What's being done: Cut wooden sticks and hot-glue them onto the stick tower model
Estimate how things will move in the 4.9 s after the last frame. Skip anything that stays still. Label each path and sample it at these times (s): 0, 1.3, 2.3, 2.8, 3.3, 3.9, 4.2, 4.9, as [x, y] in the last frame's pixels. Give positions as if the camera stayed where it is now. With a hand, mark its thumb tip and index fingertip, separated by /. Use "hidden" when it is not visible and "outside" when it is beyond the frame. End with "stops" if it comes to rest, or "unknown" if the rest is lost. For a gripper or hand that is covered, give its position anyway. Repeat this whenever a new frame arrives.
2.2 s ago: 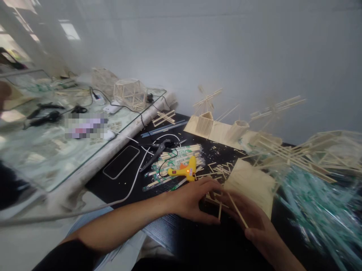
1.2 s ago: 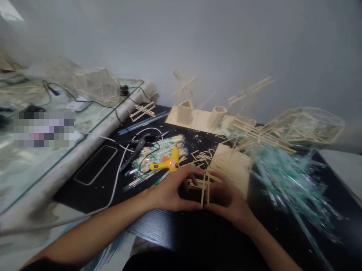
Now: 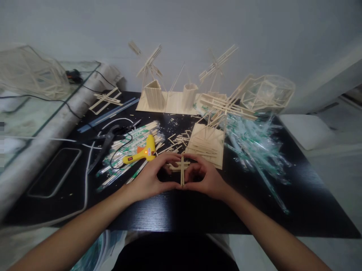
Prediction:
left hand: [180, 186]/[180, 162] [179, 184]/[179, 162] [180, 189]/[183, 167] [180, 188]/[184, 165] [180, 190]/[184, 165] [179, 183]/[179, 160] [173, 168]/[173, 157] [171, 161]/[167, 167]
right hand: [182, 190]/[181, 157] [183, 190]/[181, 156] [186, 174]/[184, 173] [186, 174]/[184, 174] [186, 174]/[184, 175] [182, 184]/[179, 180] [182, 181]/[181, 181] [186, 169]/[187, 174]

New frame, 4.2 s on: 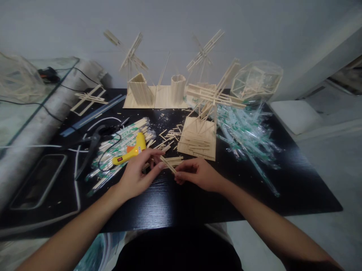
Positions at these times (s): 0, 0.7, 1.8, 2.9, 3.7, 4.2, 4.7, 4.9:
left hand: [164, 165]/[164, 153] [162, 157]/[159, 164] [163, 169]/[165, 166] [168, 175]/[171, 172] [161, 168]/[162, 164] [166, 172]/[166, 167] stops
right hand: [174, 177]/[174, 177] [178, 165]/[180, 170] [176, 170]/[180, 176] [174, 174]/[177, 179] [184, 158]/[181, 164] [179, 162]/[184, 170] [175, 170]/[179, 176] [176, 170]/[179, 177]

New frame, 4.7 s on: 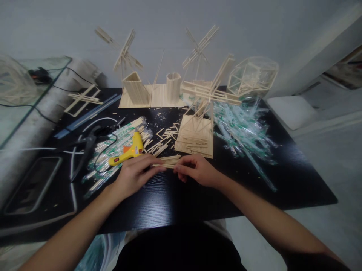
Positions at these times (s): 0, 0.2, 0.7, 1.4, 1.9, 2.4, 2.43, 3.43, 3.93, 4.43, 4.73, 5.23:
pair of short wooden sticks: [166, 166] [167, 167] [167, 170] [166, 168] [169, 163] [167, 163] [167, 164] [172, 153] [173, 151] [173, 152] [175, 154] [180, 158]
black cutting shears: [88, 149] [88, 149] [88, 149] [88, 149] [88, 149] [88, 149] [88, 149] [88, 149] [83, 149] [71, 144] [145, 146] [156, 152]
left hand: [163, 170]/[164, 165] [161, 170]/[163, 165] [164, 172]/[166, 170] [164, 170]/[165, 166] [159, 159]/[158, 165] [164, 168]/[164, 159] [164, 169]/[165, 161] [110, 138]/[105, 135] [86, 158]/[77, 142] [80, 152]/[75, 147] [141, 156]/[141, 144] [147, 163]/[154, 149]
right hand: [172, 169]/[176, 175] [173, 169]/[177, 176] [172, 169]/[173, 177] [171, 169]/[173, 176] [173, 165]/[175, 172] [173, 167]/[174, 173] [173, 168]/[174, 173] [178, 158]/[174, 162] [177, 158]/[176, 163] [178, 160]/[177, 165] [181, 161]/[180, 167] [183, 161]/[182, 168]

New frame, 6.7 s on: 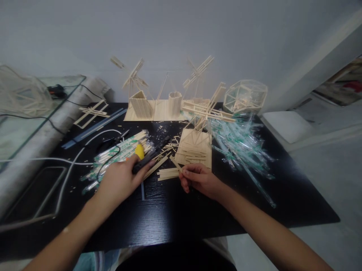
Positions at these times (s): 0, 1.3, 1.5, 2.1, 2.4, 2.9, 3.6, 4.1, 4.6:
pair of short wooden sticks: [176, 165] [184, 160] [183, 160] [182, 162] [181, 164] [181, 166] [181, 169] stops
black cutting shears: [149, 157] [158, 161] stops
left hand: [149, 163]/[137, 168] [155, 168]/[145, 165] [155, 168]/[145, 165] [153, 169]/[145, 163] [155, 169]/[147, 160] [153, 169]/[145, 164] [152, 169]/[147, 159] [151, 169]/[147, 159] [151, 170]/[149, 156]
right hand: [183, 173]/[181, 179] [188, 167]/[183, 165] [184, 167]/[184, 168] [184, 164]/[180, 165] [183, 167]/[181, 167] [183, 170]/[181, 172] stops

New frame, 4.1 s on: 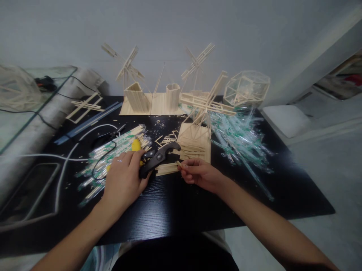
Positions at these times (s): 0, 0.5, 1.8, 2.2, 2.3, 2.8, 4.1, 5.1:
pair of short wooden sticks: [179, 166] [179, 165] [179, 158] [172, 162] [169, 165] [173, 164] [174, 167] [172, 162]
black cutting shears: [156, 159] [156, 159] [90, 144] [94, 150] [93, 149] [93, 157] stops
left hand: [148, 165]/[144, 155] [149, 166]/[146, 151] [104, 148]/[87, 154] [101, 154]/[90, 143] [107, 152]/[101, 140] [166, 167]/[166, 168] [166, 171]/[166, 170] [164, 167]/[164, 167]
right hand: [183, 169]/[180, 169] [183, 168]/[180, 170] [182, 164]/[179, 166] [176, 168]/[177, 167] [176, 168]/[176, 167] [175, 170]/[175, 166] [174, 171]/[171, 168] [179, 165]/[177, 157]

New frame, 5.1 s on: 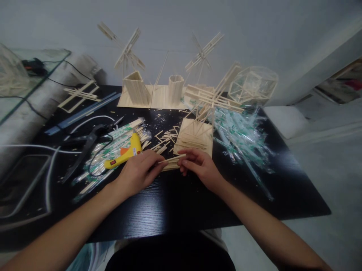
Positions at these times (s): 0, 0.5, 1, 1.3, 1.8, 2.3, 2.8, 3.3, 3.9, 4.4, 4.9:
pair of short wooden sticks: [173, 159] [172, 159] [173, 159] [173, 160] [173, 159] [173, 158] [172, 157] [171, 162] [175, 163] [198, 146] [192, 148]
right hand: [180, 163]/[179, 154] [179, 166]/[179, 152] [180, 165]/[182, 157] [182, 162]/[184, 157] [177, 166]/[185, 157] [183, 156]/[188, 154] [179, 165]/[183, 153] [177, 165]/[176, 161] [175, 166]/[174, 169] [196, 147]/[192, 147] [192, 151]/[191, 152]

